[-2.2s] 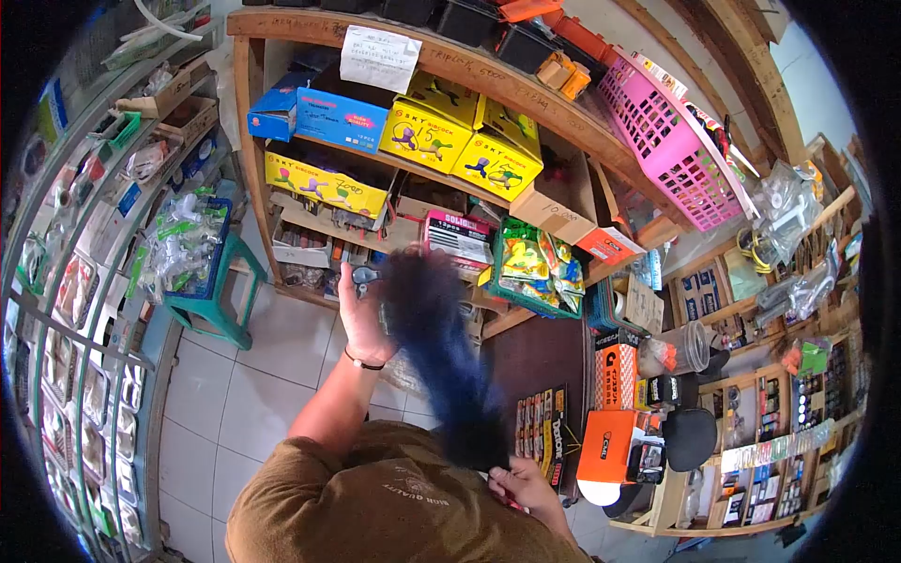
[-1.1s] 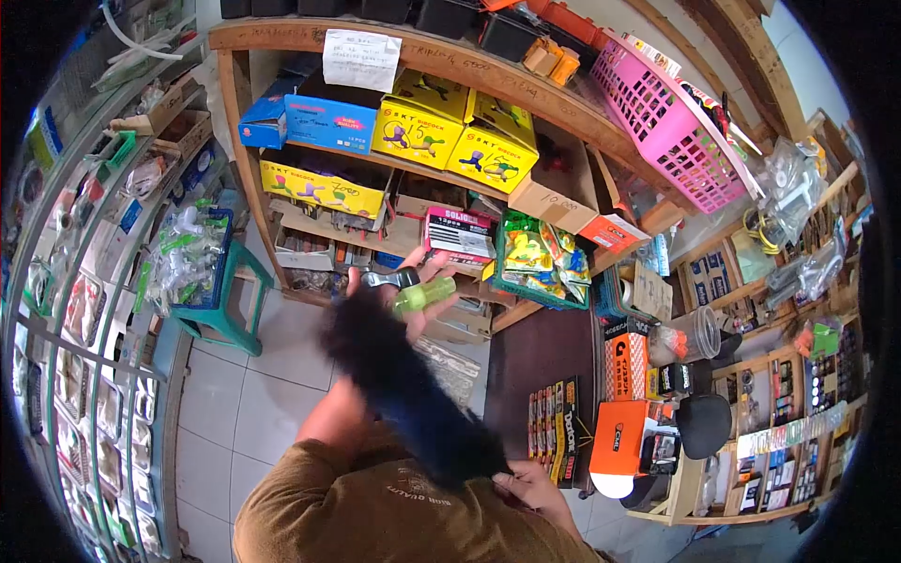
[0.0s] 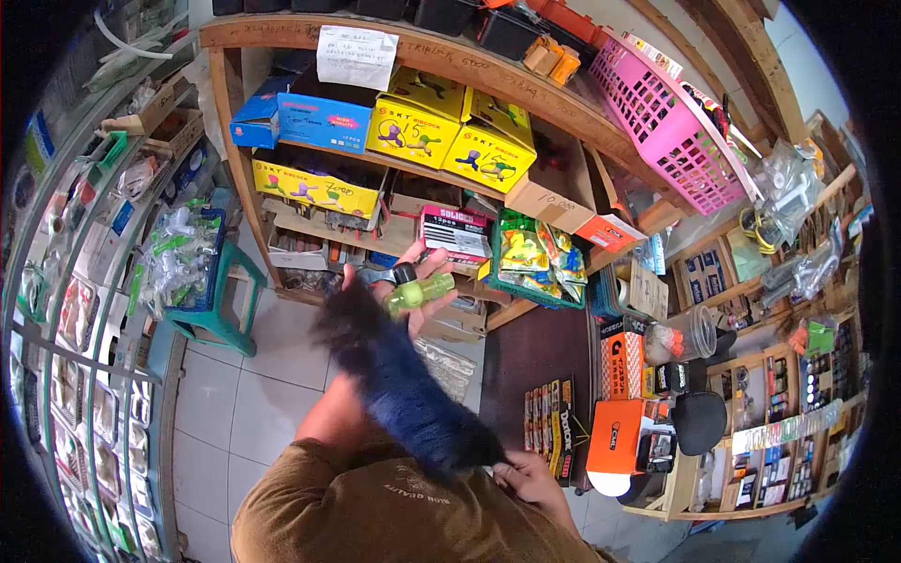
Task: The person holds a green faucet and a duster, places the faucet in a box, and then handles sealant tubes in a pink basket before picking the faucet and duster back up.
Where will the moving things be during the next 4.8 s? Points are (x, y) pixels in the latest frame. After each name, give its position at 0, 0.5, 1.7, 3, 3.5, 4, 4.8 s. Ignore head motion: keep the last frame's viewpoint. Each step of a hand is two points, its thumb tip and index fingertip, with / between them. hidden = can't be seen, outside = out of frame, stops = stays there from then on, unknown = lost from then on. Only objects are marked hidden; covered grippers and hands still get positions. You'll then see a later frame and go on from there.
black and blue feather duster: (408, 391) (408, 389) (562, 322) (495, 330) (446, 347) (484, 324) (484, 304)
green plastic faucet with black handle: (414, 290) (411, 294) (531, 282) (521, 239) (460, 245) (431, 263) (428, 255)
left hand: (343, 264)/(421, 243) (336, 270)/(414, 246) (487, 255)/(535, 241) (458, 210)/(510, 209) (401, 220)/(465, 213) (379, 225)/(453, 212) (375, 225)/(442, 210)
right hand: (498, 460)/(501, 472) (496, 462)/(502, 475) (587, 415)/(578, 421) (566, 394)/(564, 405) (523, 418)/(521, 430) (521, 417)/(517, 425) (523, 399)/(529, 415)

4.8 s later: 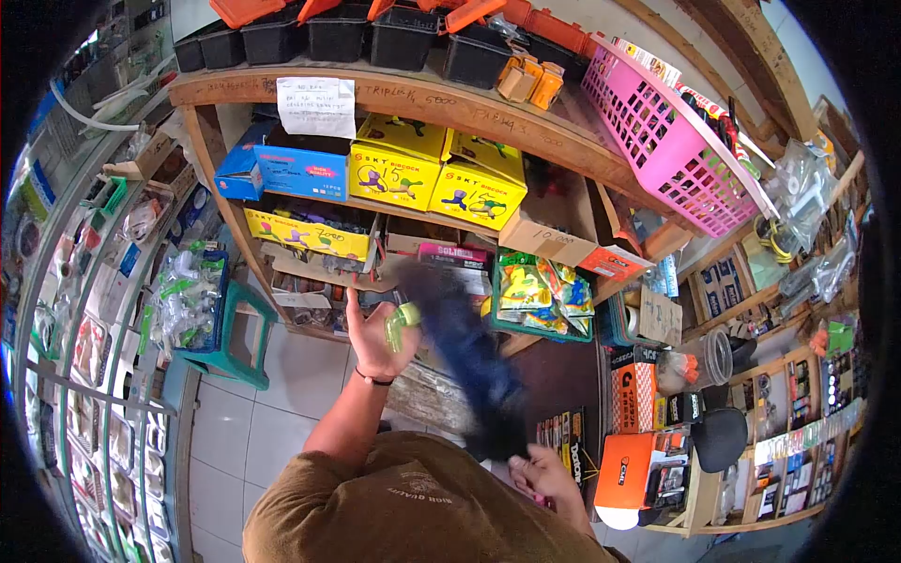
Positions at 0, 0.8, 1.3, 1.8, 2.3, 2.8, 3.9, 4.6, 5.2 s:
black and blue feather duster: (472, 359) (436, 373) (480, 342) (486, 347) (433, 394) (402, 431) (485, 382) (477, 409) (565, 389)
green plastic faucet with black handle: (403, 320) (391, 318) (384, 317) (394, 317) (440, 313) (416, 325) (422, 340) (481, 318) (574, 311)
left hand: (346, 291)/(415, 270) (324, 293)/(399, 263) (315, 299)/(385, 263) (327, 292)/(398, 267) (346, 296)/(419, 273) (348, 300)/(425, 280) (386, 304)/(447, 297) (389, 305)/(466, 270) (503, 315)/(559, 272)
right hand: (511, 456)/(517, 470) (506, 459)/(505, 466) (505, 457)/(511, 471) (507, 464)/(512, 473) (508, 472)/(508, 479) (502, 484)/(509, 493) (486, 417)/(476, 418) (508, 422)/(493, 401) (592, 390)/(567, 380)

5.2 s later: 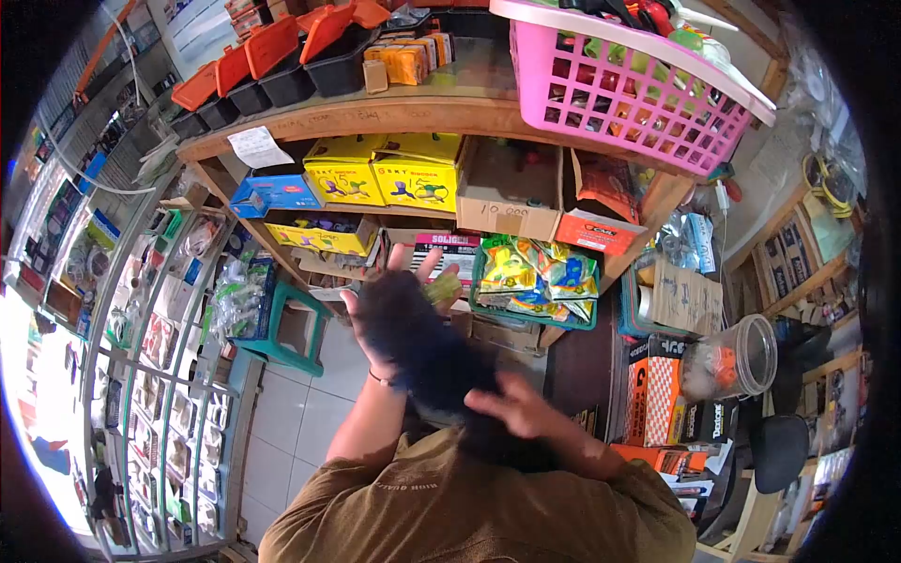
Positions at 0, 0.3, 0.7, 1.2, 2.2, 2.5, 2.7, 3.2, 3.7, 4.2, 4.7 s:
black and blue feather duster: (450, 377) (505, 341) (495, 363) (521, 344) (565, 346) (552, 343) (540, 343) (557, 339) (539, 343) (515, 355) (487, 372)
green plastic faucet with black handle: (442, 289) (434, 300) (455, 308) (481, 317) (508, 289) (505, 298) (495, 298) (508, 285) (512, 284) (515, 283) (519, 281)
left hand: (339, 292)/(411, 247) (360, 280)/(435, 243) (407, 269)/(475, 240) (446, 262)/(504, 247) (447, 254)/(515, 240) (449, 248)/(527, 242) (452, 247)/(525, 245) (458, 241)/(525, 235) (448, 234)/(524, 226) (448, 247)/(525, 235) (443, 247)/(523, 234)
right hand: (479, 383)/(467, 368) (506, 364)/(489, 358) (513, 383)/(497, 376) (525, 388)/(540, 324) (560, 383)/(568, 328) (552, 383)/(561, 325) (547, 386)/(553, 326) (562, 376)/(566, 323) (550, 378)/(549, 327) (543, 390)/(541, 339) (534, 404)/(524, 357)

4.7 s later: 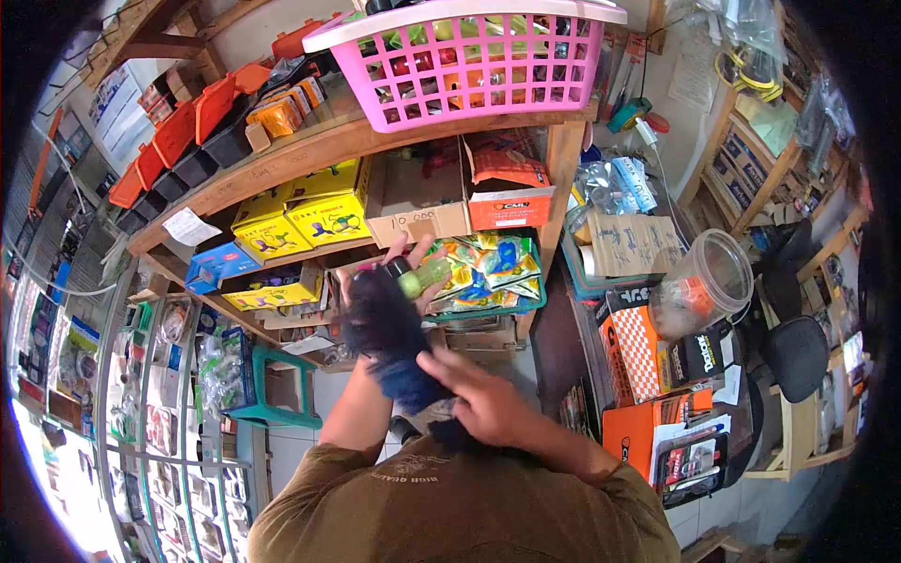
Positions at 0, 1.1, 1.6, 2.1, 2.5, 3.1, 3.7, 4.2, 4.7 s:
black and blue feather duster: (408, 373) (425, 374) (434, 366) (450, 357) (482, 348) (487, 348) (439, 384) (477, 357) (477, 361)
green plastic faucet with black handle: (417, 279) (434, 280) (456, 273) (436, 297) (421, 315) (424, 306) (422, 312) (420, 318) (416, 325)
left hand: (335, 268)/(408, 234) (353, 264)/(422, 233) (357, 263)/(432, 235) (348, 269)/(426, 237) (356, 274)/(427, 242) stops
right hand: (470, 393)/(438, 349) (475, 400)/(440, 353) (487, 391)/(463, 339) (493, 387)/(476, 338) (498, 395)/(475, 345) (504, 393)/(486, 339) (493, 405)/(467, 356) (503, 397)/(485, 350) (501, 397)/(482, 345)

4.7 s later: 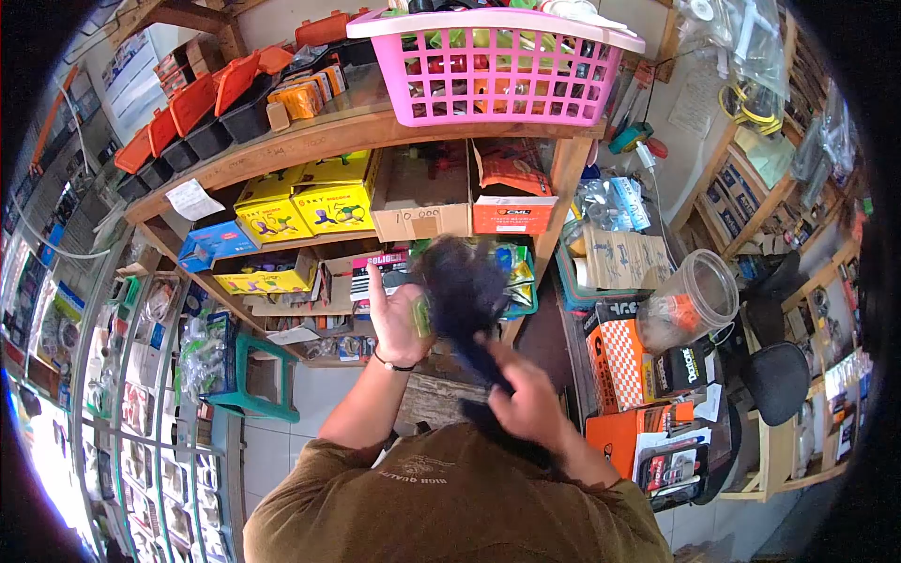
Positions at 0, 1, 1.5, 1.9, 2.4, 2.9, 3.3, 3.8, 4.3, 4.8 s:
black and blue feather duster: (479, 352) (492, 343) (453, 363) (467, 358) (486, 339) (490, 329) (426, 364) (380, 338) (356, 259) (360, 257)
green plastic faucet with black handle: (421, 312) (429, 306) (430, 303) (431, 301) (432, 297) (430, 297) (445, 310) (330, 327) (327, 371) (352, 334)
left hand: (369, 262)/(440, 240) (371, 267)/(441, 246) (374, 262)/(448, 243) (380, 264)/(446, 247) (374, 264)/(439, 245) (371, 261)/(441, 241) (405, 299)/(433, 291) (301, 310)/(330, 302) (307, 361)/(324, 357) (343, 318)/(353, 316)
right hand: (499, 389)/(485, 335) (500, 390)/(484, 338) (492, 398)/(469, 355) (498, 393)/(476, 351) (495, 383)/(479, 338) (494, 373)/(476, 323) (447, 392)/(431, 352) (437, 407)/(448, 414) (365, 292)/(370, 272) (350, 350)/(351, 308)

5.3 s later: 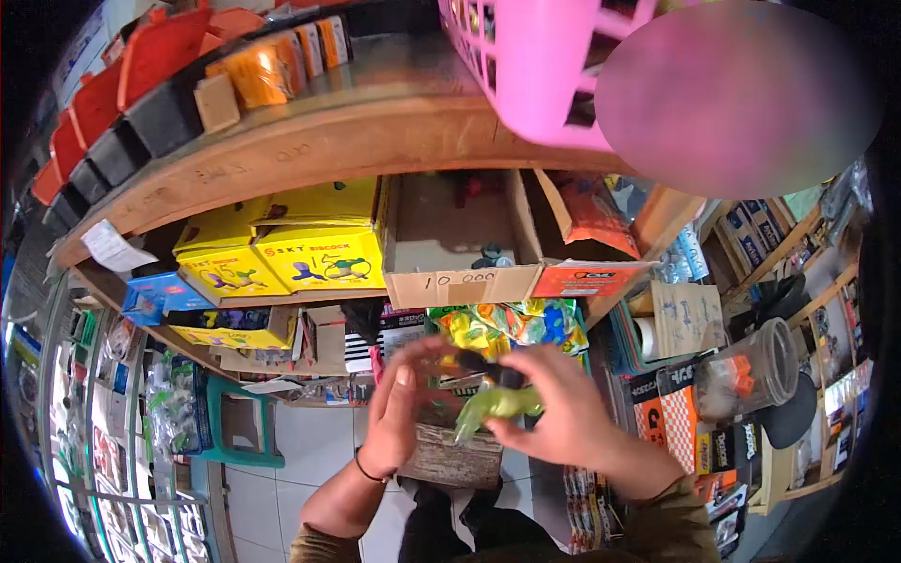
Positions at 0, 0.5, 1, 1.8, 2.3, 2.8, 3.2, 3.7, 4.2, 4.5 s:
green plastic faucet with black handle: (500, 396) (452, 257) (435, 254) hidden hidden hidden hidden hidden hidden hidden
left hand: (413, 367)/(441, 343) (432, 285)/(419, 239) (428, 270)/(429, 231) (441, 293)/(444, 264) (441, 292)/(442, 262) (433, 298)/(441, 268) (435, 339)/(425, 296) (339, 492)/(341, 478) (359, 474)/(372, 445) (308, 47)/(380, 25)
right hand: (494, 423)/(507, 357) (472, 286)/(476, 208) (458, 268)/(439, 221) (419, 189)/(417, 191) unknown

